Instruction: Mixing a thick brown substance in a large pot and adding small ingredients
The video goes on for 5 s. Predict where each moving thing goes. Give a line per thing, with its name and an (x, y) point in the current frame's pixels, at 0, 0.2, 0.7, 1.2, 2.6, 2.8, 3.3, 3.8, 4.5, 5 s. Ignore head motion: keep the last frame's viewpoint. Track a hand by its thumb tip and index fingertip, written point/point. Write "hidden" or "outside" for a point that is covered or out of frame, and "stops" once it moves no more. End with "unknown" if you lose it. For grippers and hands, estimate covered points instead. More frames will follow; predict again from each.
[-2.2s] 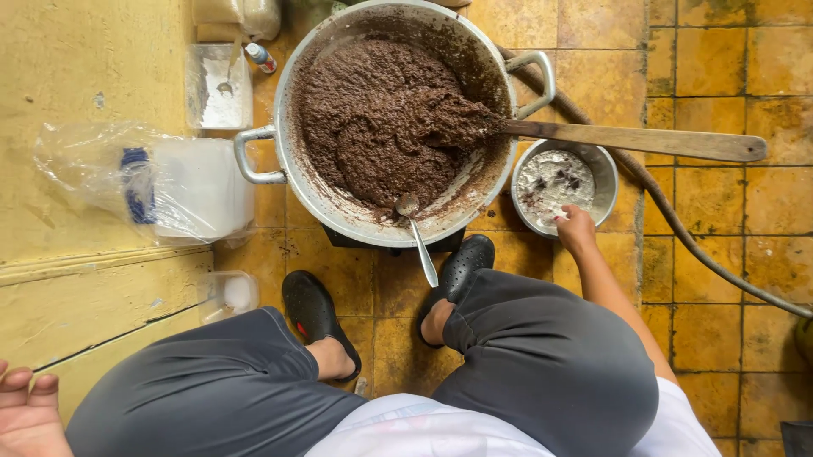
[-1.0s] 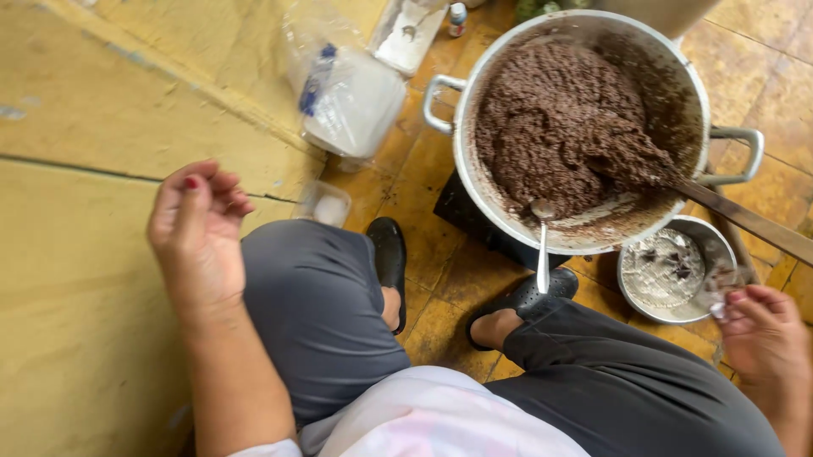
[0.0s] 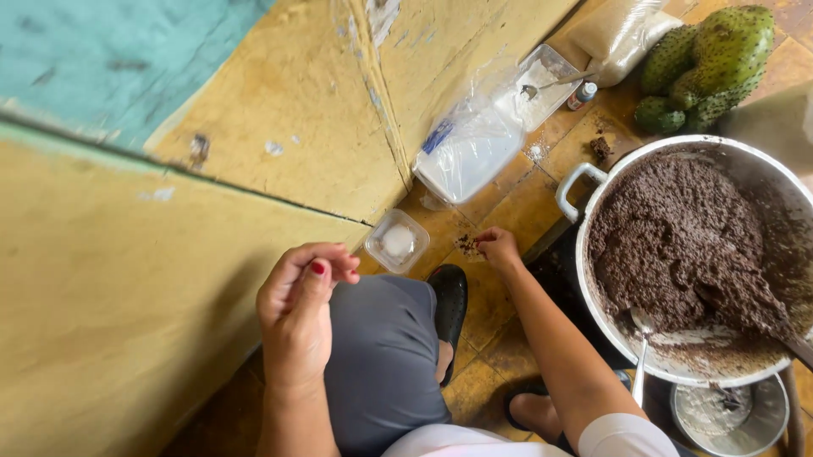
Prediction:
smeared clear plastic scrap: (469, 244) (464, 249) (462, 252) (457, 254) hidden (348, 324) (327, 310) hidden hidden hidden
left hand: (322, 266)/(342, 250) (314, 267)/(331, 252) (318, 267)/(335, 254) (311, 266)/(328, 253) (363, 275)/(368, 269) (337, 311)/(330, 302) (395, 225)/(394, 213) (385, 229)/(383, 219) (376, 210)/(372, 212) (366, 197)/(361, 180)
right hand: (481, 248)/(478, 239) (475, 251)/(470, 244) (472, 249)/(473, 242) (464, 255)/(470, 245) (451, 286)/(454, 265) (480, 313)/(480, 295) (504, 361)/(505, 350) (496, 380)/(494, 363) (577, 373)/(604, 359) (694, 392)/(705, 389)

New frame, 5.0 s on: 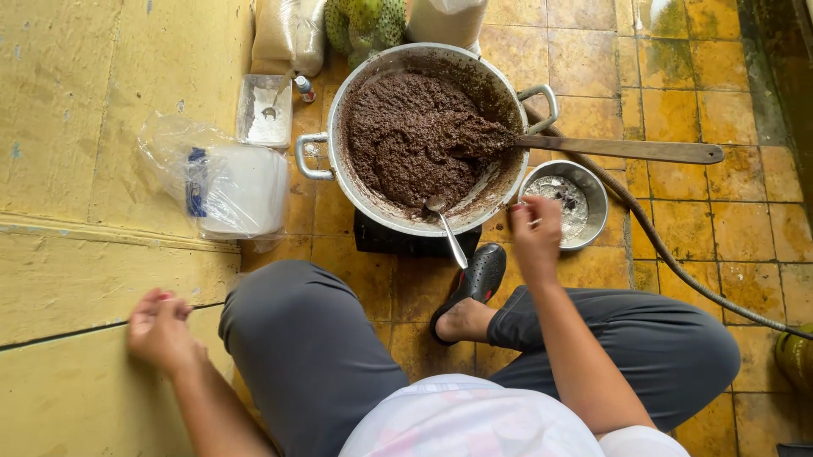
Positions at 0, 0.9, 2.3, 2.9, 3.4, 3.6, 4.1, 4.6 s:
small plastic-wrapped brown sweet: (569, 202) (569, 202) hidden (552, 197) (571, 214) (578, 221) (479, 171) (440, 193)
left hand: (172, 302)/(154, 294) (227, 245)/(212, 237) (112, 315)/(113, 287) (66, 324)/(63, 304) (239, 326)/(236, 313) (251, 314)/(246, 310) (404, 209)/(423, 168) (418, 178)/(421, 170)
right hand: (516, 212)/(518, 203) (515, 224)/(508, 215) (562, 204)/(552, 184) (553, 203)/(553, 198) (573, 211)/(580, 210) (583, 216)/(590, 217) (488, 168)/(490, 158) (459, 177)/(446, 162)

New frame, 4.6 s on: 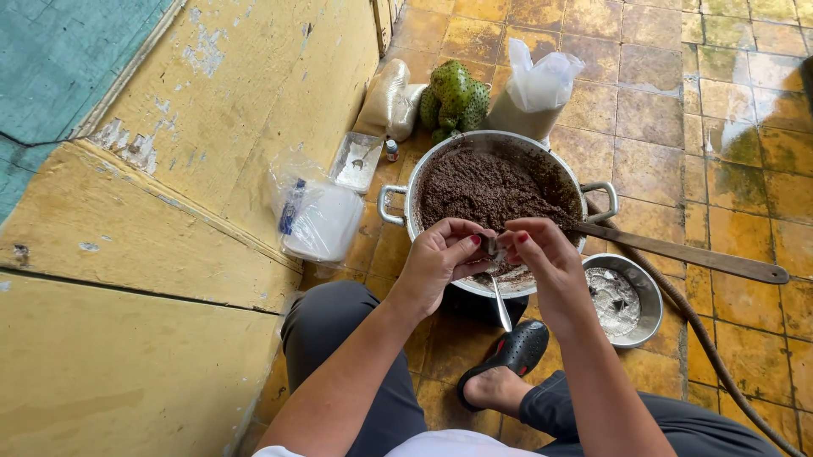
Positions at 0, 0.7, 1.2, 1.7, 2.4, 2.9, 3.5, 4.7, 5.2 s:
small plastic-wrapped brown sweet: (495, 251) (508, 250) (507, 255) (511, 259) (511, 259) (512, 267) (509, 271) (505, 261) (505, 264)
left hand: (476, 237)/(479, 231) (493, 247)/(497, 241) (498, 251)/(503, 243) (501, 258)/(505, 248) (501, 259)/(503, 253) (502, 264)/(506, 256) (504, 276)/(505, 266) (497, 264)/(499, 255) (499, 265)/(502, 258)
right hand: (512, 241)/(502, 228) (519, 256)/(519, 240) (515, 262)/(518, 247) (520, 265)/(522, 249) (516, 268)/(523, 254) (519, 272)/(522, 259) (518, 277)/(518, 268) (512, 270)/(513, 254) (512, 269)/(512, 262)

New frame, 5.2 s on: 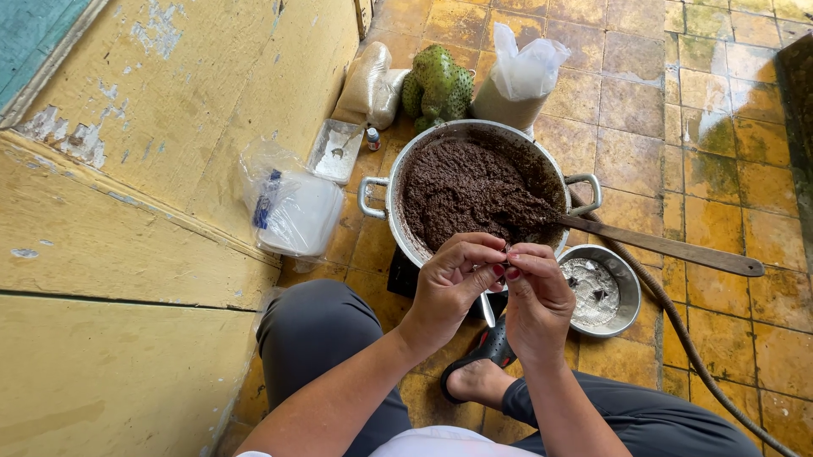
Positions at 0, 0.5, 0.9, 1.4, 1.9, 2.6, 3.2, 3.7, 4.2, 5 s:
metal spoon: (485, 305) (485, 305) (485, 305) (485, 305) (485, 305) (485, 305) (485, 305) (485, 305) (485, 305) (469, 268)
small plastic-wrapped brown sweet: (506, 264) (516, 255) (565, 284) (592, 289) hidden hidden hidden hidden hidden hidden
clear plastic wrapper square: hidden hidden hidden hidden hidden hidden hidden hidden (273, 274) (395, 233)
left hand: (500, 265)/(502, 257) (477, 256)/(483, 236) (320, 215)/(317, 198) (322, 224)/(321, 212) (318, 206)/(331, 193) (268, 335)/(269, 325) (304, 318)/(291, 300) (286, 310)/(288, 307) (264, 274)/(267, 268) (378, 252)/(353, 212)
right hand: (512, 268)/(511, 260) (544, 256)/(531, 242) (569, 272)/(567, 270) (583, 306)/(581, 297) (540, 270)/(546, 262) (501, 278)/(501, 257) (496, 285)/(488, 267) (493, 290)/(487, 274) (500, 298)/(492, 281) (458, 287)/(463, 266)

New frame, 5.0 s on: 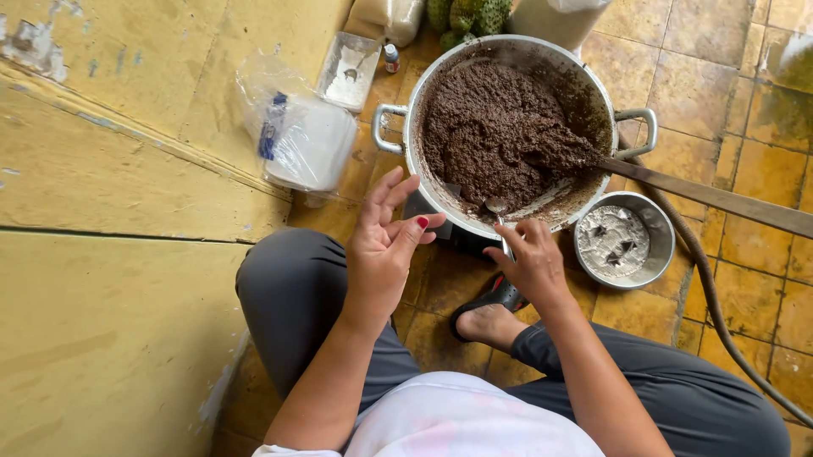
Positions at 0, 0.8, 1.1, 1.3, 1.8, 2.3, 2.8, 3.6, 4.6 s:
metal spoon: (503, 234) (501, 215) (488, 216) (499, 222) (503, 222) (496, 222) (492, 227) (503, 228) (512, 226)
clear plastic wrapper square: (438, 201) (454, 204) (451, 201) (455, 203) (445, 204) (433, 206) stops
left hand: (417, 221)/(392, 172) (432, 228)/(423, 188) (431, 225)/(416, 183) (432, 225)/(420, 183) (424, 226)/(415, 186) (417, 225)/(424, 198) (419, 224)/(423, 197) stops
right hand: (488, 252)/(496, 231) (502, 217)/(499, 211) (495, 228)/(487, 221) (503, 233)/(496, 227) (506, 224)/(503, 219) (499, 225)/(498, 221) (499, 231)/(498, 224) (519, 236)/(515, 231) (533, 224)/(527, 221)

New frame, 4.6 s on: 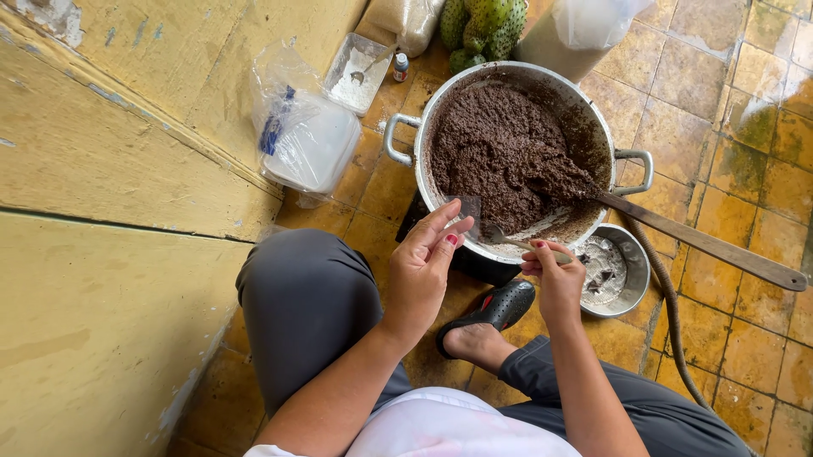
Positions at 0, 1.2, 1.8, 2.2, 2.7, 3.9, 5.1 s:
metal spoon: (521, 245) (507, 263) (515, 274) (534, 265) (564, 222) (515, 245) (515, 245)
clear plastic wrapper square: (466, 216) (471, 231) (472, 231) (476, 231) (480, 232) (503, 275) (512, 272)
left hand: (452, 237)/(459, 204) (465, 252)/(462, 212) (458, 251)/(458, 213) (462, 249)/(458, 207) (463, 252)/(463, 210) (483, 266)/(493, 226) (510, 276)/(511, 255)
right hand: (542, 244)/(535, 242) (524, 317)/(522, 309) (532, 326)/(530, 320) (557, 327)/(559, 318) (582, 273)/(583, 256) (524, 279)/(516, 259) (538, 284)/(537, 259)

